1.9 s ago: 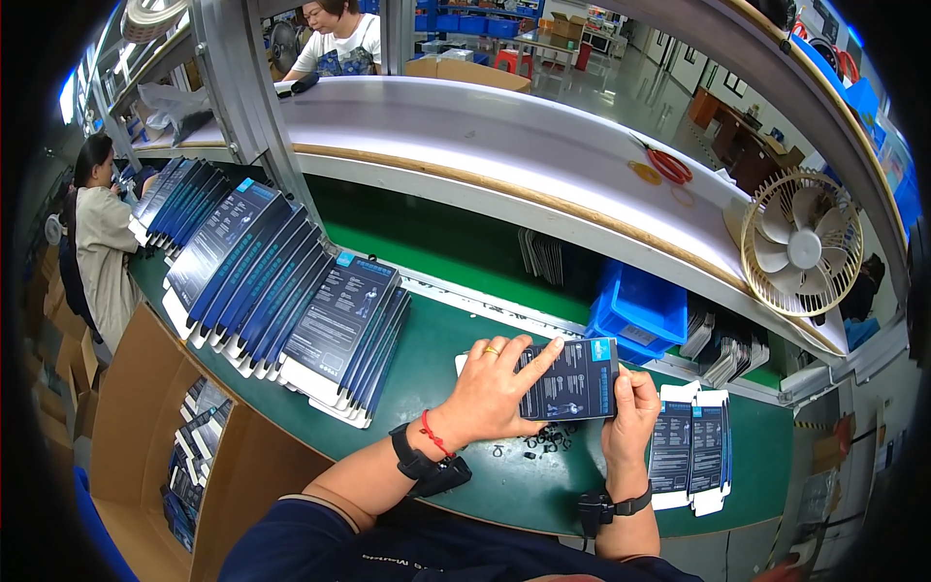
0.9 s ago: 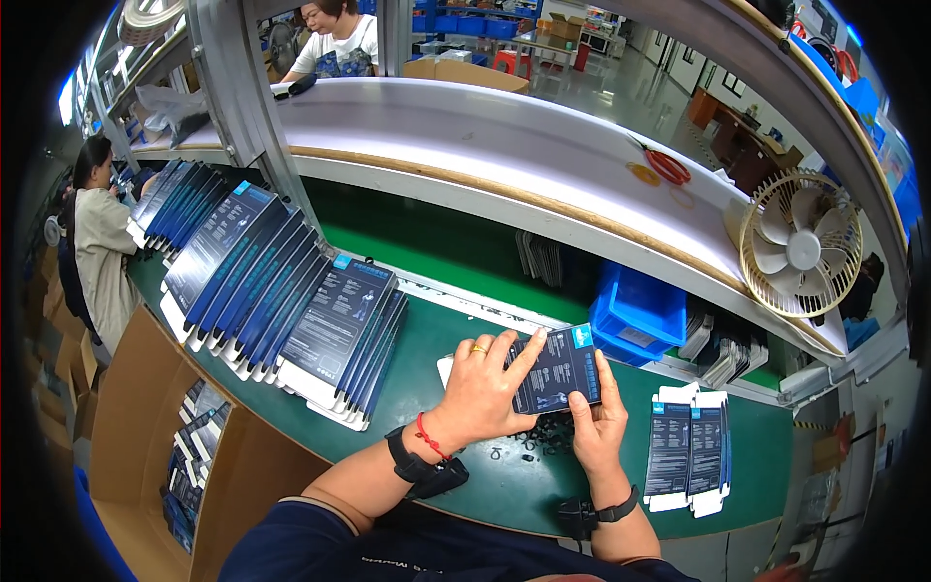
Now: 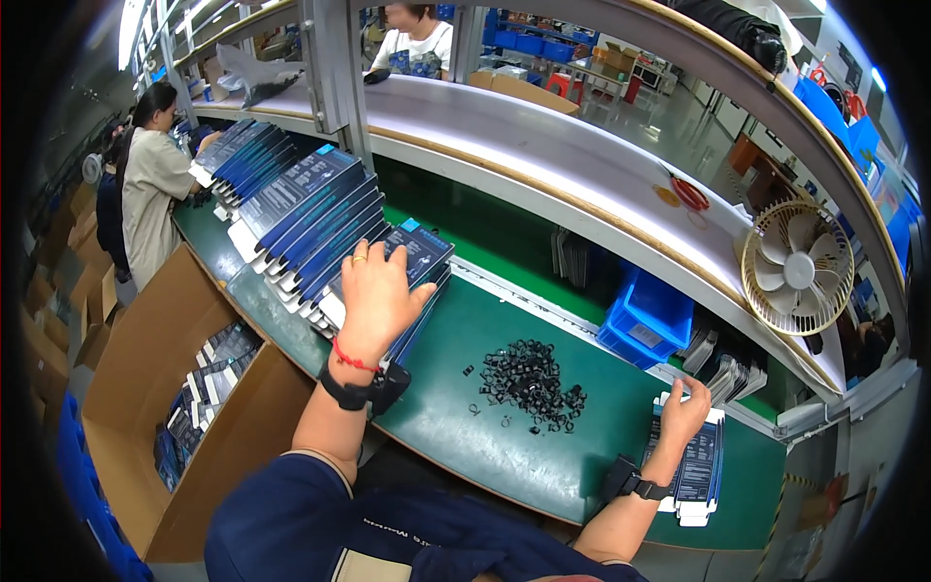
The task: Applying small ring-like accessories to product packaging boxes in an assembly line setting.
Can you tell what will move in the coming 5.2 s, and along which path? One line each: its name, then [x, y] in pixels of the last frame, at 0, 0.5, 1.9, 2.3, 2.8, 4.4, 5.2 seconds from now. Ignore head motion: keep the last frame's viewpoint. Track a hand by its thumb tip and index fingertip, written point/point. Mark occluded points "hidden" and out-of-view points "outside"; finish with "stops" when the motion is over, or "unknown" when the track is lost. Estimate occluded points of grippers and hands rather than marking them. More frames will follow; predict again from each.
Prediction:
flat dark blue packaging box with white flaps: [663, 447] [665, 454] [666, 442] [667, 442] [668, 446] [548, 397] [541, 408]
small black plastic ring: hidden hidden [515, 351] [519, 350] [517, 349] [528, 345] [547, 371]
left hand: [426, 290]/[401, 249] [537, 392]/[548, 375] [528, 360]/[523, 354] [531, 358]/[527, 351] [530, 356]/[525, 350] [539, 348]/[538, 341] [549, 374]/[551, 370]
right hand: [678, 382]/[686, 380] [650, 418]/[686, 409] [663, 412]/[708, 413] [659, 411]/[702, 416] [661, 412]/[707, 416] [565, 380]/[562, 358] [553, 377]/[550, 371]

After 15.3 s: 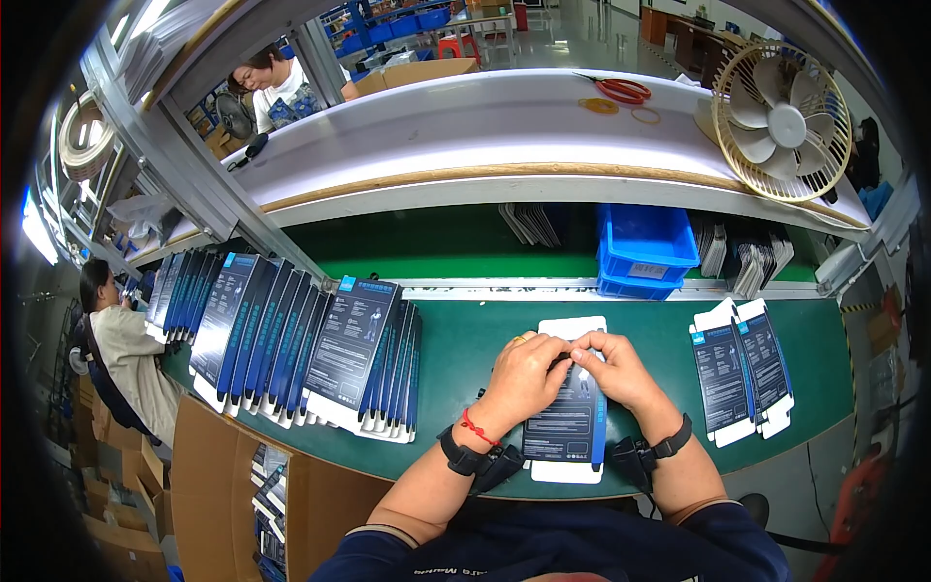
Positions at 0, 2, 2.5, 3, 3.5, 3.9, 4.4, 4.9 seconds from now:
small black plastic ring: [566, 355] [567, 355] [566, 355] [568, 353] [566, 355] [566, 354] [584, 345] [600, 336]
left hand: [564, 361]/[567, 351] [566, 362]/[566, 353] [566, 362]/[566, 354] [569, 361]/[568, 352] [566, 360]/[565, 355] [564, 360]/[564, 355] [564, 352]/[560, 338] [423, 502]/[427, 503]
right hand: [573, 353]/[571, 357] [573, 351]/[573, 357] [574, 353]/[574, 358] [574, 350]/[573, 358] [573, 354]/[574, 358] [572, 354]/[573, 358] [577, 349]/[582, 326] [578, 337]/[583, 319]

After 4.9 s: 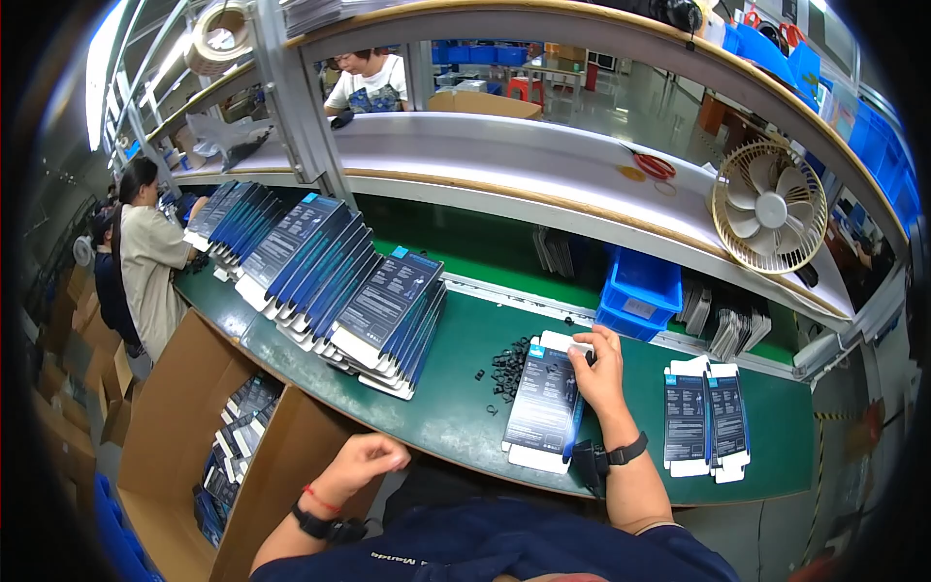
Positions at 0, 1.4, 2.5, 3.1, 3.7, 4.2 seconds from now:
left hand: [400, 457]/[403, 461] [351, 526]/[353, 527] [342, 540]/[346, 538] [350, 538]/[353, 535] [343, 537]/[349, 533] [402, 463]/[402, 461]

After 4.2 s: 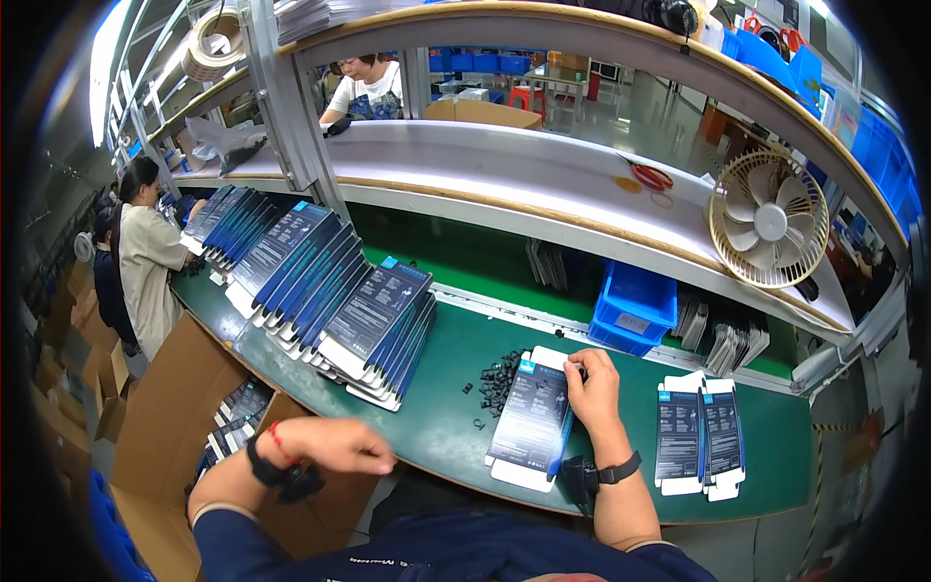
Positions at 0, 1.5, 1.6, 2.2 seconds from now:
left hand: [385, 476]/[386, 474] [542, 384]/[540, 355] [542, 384]/[540, 355] [544, 397]/[560, 382]
right hand: [569, 366]/[573, 363] [541, 392]/[570, 361] stops

